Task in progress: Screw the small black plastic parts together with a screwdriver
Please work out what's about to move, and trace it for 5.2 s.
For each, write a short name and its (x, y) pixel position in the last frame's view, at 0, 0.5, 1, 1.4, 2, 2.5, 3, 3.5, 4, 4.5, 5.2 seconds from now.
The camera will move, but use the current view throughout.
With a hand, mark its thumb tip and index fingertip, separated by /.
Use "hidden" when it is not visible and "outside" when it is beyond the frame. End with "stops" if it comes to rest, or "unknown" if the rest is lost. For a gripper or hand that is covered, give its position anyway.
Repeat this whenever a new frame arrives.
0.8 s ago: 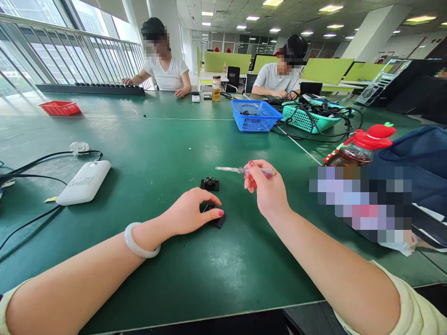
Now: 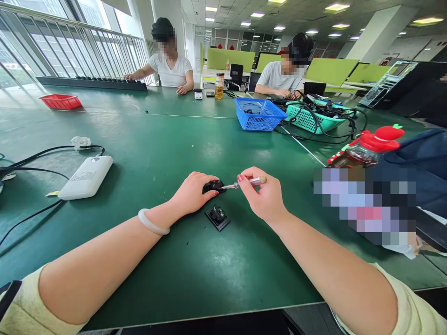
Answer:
clear-handled screwdriver: (244, 183) (233, 213) (242, 175) (247, 178) (247, 182) (233, 211) (241, 195) (253, 173) (249, 177) stops
right hand: (239, 177)/(241, 188) (222, 207)/(232, 216) (237, 175)/(244, 178) (239, 172)/(246, 181) (236, 177)/(246, 185) (221, 205)/(235, 214) (231, 193)/(236, 200) (253, 161)/(256, 171) (247, 166)/(250, 177) (248, 163)/(252, 175) (251, 161)/(250, 174)

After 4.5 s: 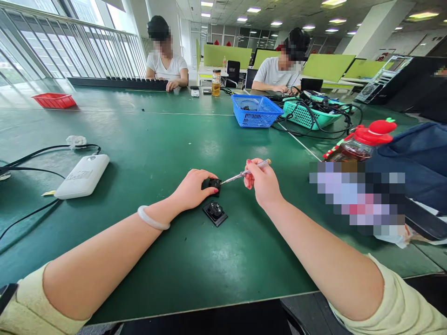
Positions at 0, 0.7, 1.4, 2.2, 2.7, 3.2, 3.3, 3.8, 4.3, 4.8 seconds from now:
right hand: (244, 159)/(249, 170) (247, 156)/(246, 170) (241, 160)/(242, 172) (240, 165)/(238, 176) (240, 168)/(238, 178) (239, 170)/(239, 181) (239, 169)/(241, 181) (247, 163)/(250, 172) (245, 163)/(248, 172) (239, 165)/(238, 183)

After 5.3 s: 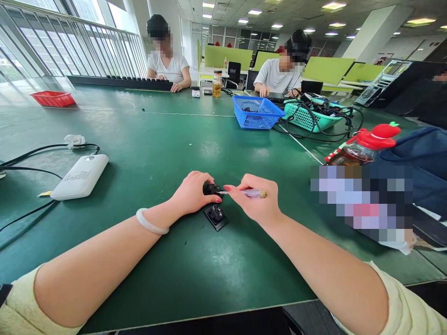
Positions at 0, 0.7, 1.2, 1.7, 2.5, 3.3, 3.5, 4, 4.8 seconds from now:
clear-handled screwdriver: (242, 193) (230, 219) (242, 197) (253, 171) (237, 183) (234, 182) (233, 179) (237, 177) (231, 175)
small black plastic insert: hidden hidden (220, 178) (231, 174) stops
left hand: (219, 199)/(213, 186) (215, 196)/(212, 186) (219, 197)/(212, 186) (217, 197)/(220, 181) (214, 197)/(219, 183) (214, 197)/(219, 179) stops
right hand: (226, 184)/(246, 199) (211, 220)/(231, 222) (228, 190)/(238, 202) (245, 162)/(247, 172) (228, 184)/(229, 185) (224, 185)/(228, 173) (228, 182)/(229, 167) (234, 177)/(236, 167) (223, 179)/(226, 177)

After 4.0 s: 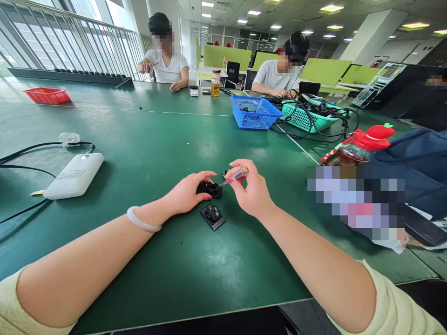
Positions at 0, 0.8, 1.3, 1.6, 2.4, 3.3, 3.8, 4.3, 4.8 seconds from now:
clear-handled screwdriver: (233, 177) (228, 174) (227, 178) (235, 173) (246, 167) (244, 170) (246, 169) (245, 181) (238, 184)
black plastic square housing: (210, 189) (209, 188) (209, 186) (210, 184) (207, 184) (137, 161) (98, 149) stops
black plastic square housing: (213, 216) (213, 216) (213, 216) (213, 216) (213, 216) (213, 216) (213, 216) (211, 199) (209, 193)
small black plastic insert: (226, 174) (226, 174) (226, 174) (226, 174) (223, 178) (134, 142) (116, 146) stops
left hand: (210, 195)/(216, 176) (210, 194)/(216, 175) (211, 192)/(215, 174) (209, 186)/(212, 168) (211, 188)/(212, 171) (149, 142)/(147, 148) (167, 143)/(158, 135) (218, 198)/(215, 190) (212, 196)/(214, 186)
right hand: (231, 177)/(232, 167) (219, 178)/(222, 177) (222, 179)/(222, 179) (233, 174)/(233, 172) (241, 165)/(242, 166) (240, 167)/(241, 168) (244, 164)/(245, 167) (239, 174)/(247, 168) (229, 180)/(236, 182)

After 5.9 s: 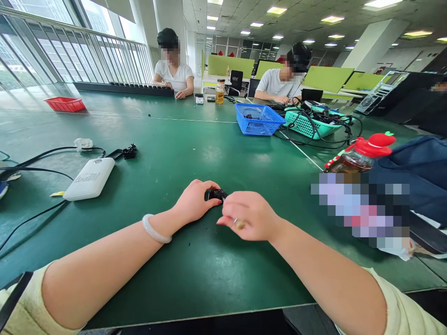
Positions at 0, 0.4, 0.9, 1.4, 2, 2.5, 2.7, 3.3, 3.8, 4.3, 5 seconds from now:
clear-handled screwdriver: (233, 213) (242, 199) (244, 194) (242, 200) (245, 195) (243, 197) (236, 210) (245, 190) (244, 201) (253, 180) (244, 187)
small black plastic insert: hidden hidden hidden hidden hidden hidden hidden hidden (221, 192) (229, 185) (233, 185)
left hand: (217, 199)/(220, 192) (219, 200)/(220, 192) (221, 199)/(220, 192) (220, 199)/(220, 192) (220, 200)/(220, 191) (221, 200)/(221, 192) (218, 200)/(220, 191) (220, 199)/(220, 191) (220, 199)/(221, 191) (219, 204)/(220, 179) (218, 201)/(220, 182)
right hand: (218, 221)/(227, 224) (233, 195)/(235, 205) (239, 191)/(240, 203) (233, 201)/(235, 209) (238, 192)/(238, 203) (236, 195)/(237, 205) (223, 213)/(227, 219) (238, 188)/(241, 193) (236, 201)/(238, 207) (249, 172)/(251, 186) (237, 178)/(244, 190)

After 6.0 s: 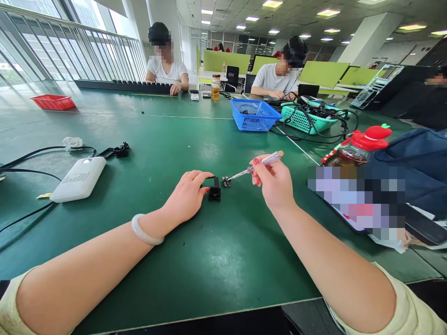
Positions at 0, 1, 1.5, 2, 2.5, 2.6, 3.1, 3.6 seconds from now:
clear-handled screwdriver: (256, 166) (256, 167) (246, 173) (245, 173) stops
black plastic square housing: (213, 190) (221, 184) (182, 183) (144, 183) (107, 183) stops
small black plastic insert: (226, 181) (152, 168) (127, 163) hidden hidden hidden (128, 155) (120, 165)
left hand: (205, 186)/(212, 177) (220, 185)/(223, 184) (133, 163)/(130, 160) (127, 164)/(129, 157) (118, 153)/(122, 148) (117, 153)/(120, 149) (133, 157)/(132, 154) (114, 151)/(109, 143)
right hand: (252, 159)/(250, 166) (250, 164)/(247, 171) (241, 171)/(240, 178) (240, 173)/(239, 180) stops

